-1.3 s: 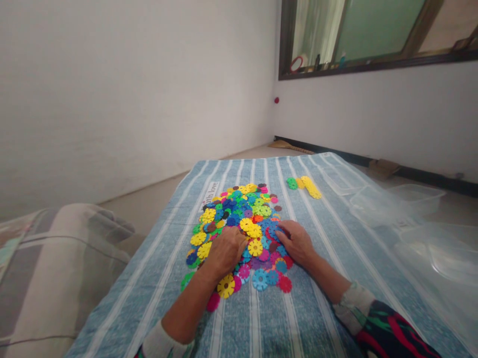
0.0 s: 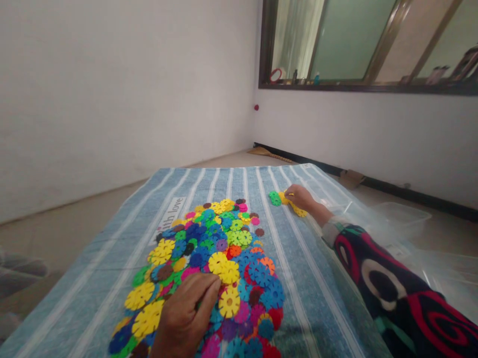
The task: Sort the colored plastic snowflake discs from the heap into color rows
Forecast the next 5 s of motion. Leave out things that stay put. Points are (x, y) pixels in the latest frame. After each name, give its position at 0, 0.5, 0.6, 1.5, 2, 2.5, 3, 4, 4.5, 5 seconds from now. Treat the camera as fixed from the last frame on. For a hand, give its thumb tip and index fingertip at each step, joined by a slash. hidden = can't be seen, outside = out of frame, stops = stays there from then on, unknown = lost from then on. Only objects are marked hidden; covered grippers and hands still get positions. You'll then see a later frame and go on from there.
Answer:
yellow snowflake disc: (229, 271) (229, 271) (229, 271) (229, 271) (225, 272) (226, 274) (231, 275) (301, 210) stops
left hand: (218, 286)/(221, 285) (218, 288)/(222, 286) (219, 288)/(222, 286) (217, 284)/(218, 279) (218, 281)/(218, 271) (220, 281)/(216, 278) (221, 281)/(213, 288) stops
right hand: (289, 196)/(284, 198) (289, 197)/(285, 197) (288, 198)/(284, 199) (226, 284)/(235, 272) (221, 286)/(231, 278) (224, 283)/(231, 279) (232, 269)/(229, 277) (308, 207)/(301, 205) (308, 208)/(302, 205) (304, 213)/(304, 207)

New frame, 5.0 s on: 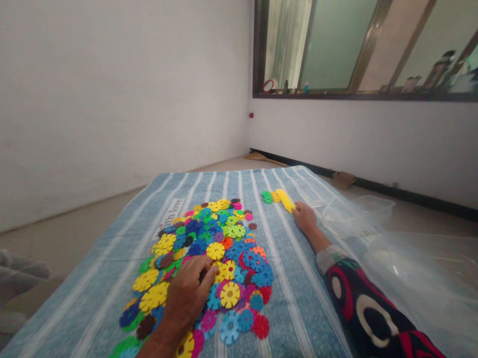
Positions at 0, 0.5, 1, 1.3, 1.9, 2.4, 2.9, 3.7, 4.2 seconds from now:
yellow snowflake disc: (219, 271) (219, 271) (217, 268) (221, 264) (293, 208) stops
left hand: (215, 268)/(210, 275) (216, 268)/(210, 277) (215, 266)/(210, 276) (217, 267)/(215, 276) (230, 279)/(231, 275) (230, 279)/(233, 276) (230, 279)/(233, 277) stops

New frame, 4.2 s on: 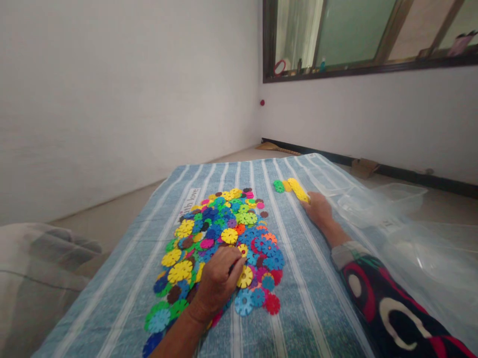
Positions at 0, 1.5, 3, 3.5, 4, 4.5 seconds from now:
yellow snowflake disc: (229, 236) (230, 242) (306, 198) stops
left hand: (243, 260)/(245, 260) (233, 243)/(236, 242) (237, 253)/(240, 249) (237, 253)/(240, 250) (227, 249)/(230, 245) (229, 249)/(230, 242)
right hand: (302, 202)/(307, 197) (257, 241)/(253, 240) (312, 197)/(310, 201) (303, 203)/(307, 199) stops

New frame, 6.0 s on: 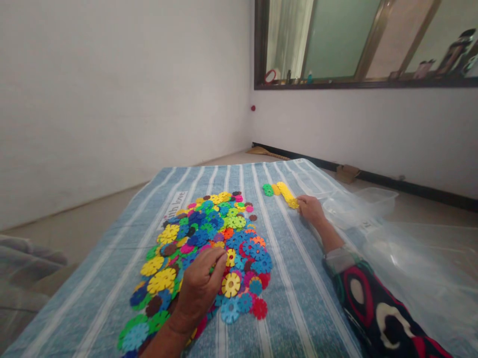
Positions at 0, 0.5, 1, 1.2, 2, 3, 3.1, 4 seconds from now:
left hand: (225, 258)/(228, 254) (227, 260)/(228, 257) (225, 260)/(227, 255) (226, 260)/(228, 256) (225, 261)/(227, 258) (220, 259)/(223, 258) (216, 257)/(219, 256) (241, 297)/(239, 276)
right hand: (299, 201)/(293, 203) (301, 203)/(296, 204) (290, 209)/(300, 207) (290, 208)/(299, 209) (287, 208)/(296, 207) (291, 207)/(301, 204) (293, 208)/(302, 203) (292, 221)/(297, 220)

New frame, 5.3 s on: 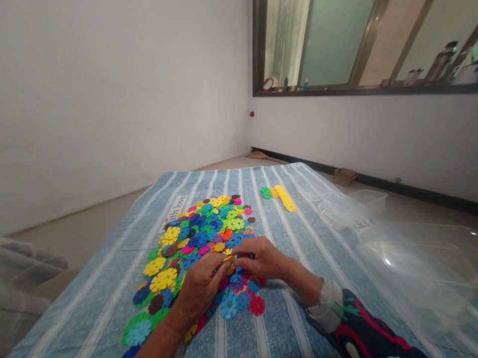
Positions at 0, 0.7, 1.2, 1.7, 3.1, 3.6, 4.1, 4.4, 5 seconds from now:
yellow snowflake disc: (229, 259) (294, 208) stops
blue snowflake disc: (255, 253) (255, 253) (255, 253) (255, 253) (255, 253) (254, 250) (251, 249) (239, 259) (233, 262)
left hand: (230, 264)/(234, 263) (230, 265)/(232, 261) (228, 265)/(231, 263) (229, 266)/(232, 264) (237, 276)/(238, 264) (232, 269)/(234, 265) (234, 268)/(235, 259) (235, 267)/(236, 261) (231, 265)/(234, 264)
right hand: (236, 264)/(232, 264) (301, 208)/(296, 208) (299, 208)/(296, 207) (297, 208)/(295, 207) (258, 258)/(263, 247) (258, 250)/(262, 245) (254, 247)/(258, 246) (241, 258)/(245, 259) (252, 256)/(249, 249)

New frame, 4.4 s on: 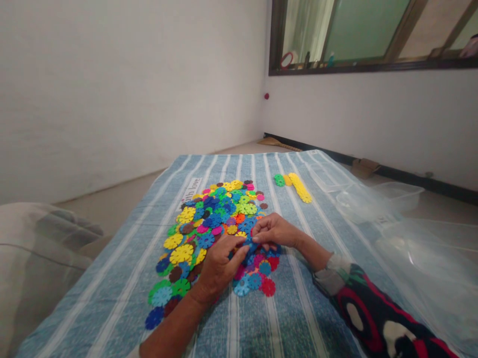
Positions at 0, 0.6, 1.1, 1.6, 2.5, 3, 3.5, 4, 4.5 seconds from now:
blue snowflake disc: (250, 242) (244, 243) (243, 243) (241, 239) (255, 198) (263, 182) stops
blue snowflake disc: (258, 232) (258, 233) (259, 231) (245, 237) (254, 200) (262, 183) stops
left hand: (246, 248)/(247, 242) (243, 246)/(244, 245) (242, 246)/(244, 244) (238, 240)/(242, 240) (249, 198)/(254, 201) (256, 181)/(259, 179) (259, 179)/(261, 182) (266, 185)/(262, 183) (264, 186)/(261, 184)
right hand: (253, 240)/(256, 241) (262, 239)/(259, 232) (260, 232)/(263, 229) (246, 236)/(251, 237) (279, 204)/(278, 209) (277, 206)/(275, 210) stops

